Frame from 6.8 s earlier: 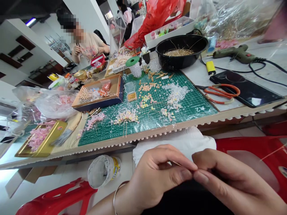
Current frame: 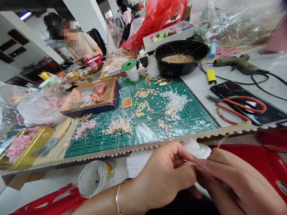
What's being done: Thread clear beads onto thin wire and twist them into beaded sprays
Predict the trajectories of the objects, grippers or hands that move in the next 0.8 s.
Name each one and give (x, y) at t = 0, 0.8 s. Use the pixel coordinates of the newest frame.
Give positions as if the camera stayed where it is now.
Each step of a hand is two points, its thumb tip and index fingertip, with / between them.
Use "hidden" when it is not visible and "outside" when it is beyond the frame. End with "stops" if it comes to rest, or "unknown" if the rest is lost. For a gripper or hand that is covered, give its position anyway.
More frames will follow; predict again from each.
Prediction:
thin gold wire: (191, 162) outside
left hand: (207, 169)/(194, 167) outside/(198, 202)
right hand: (199, 174)/(186, 172) outside

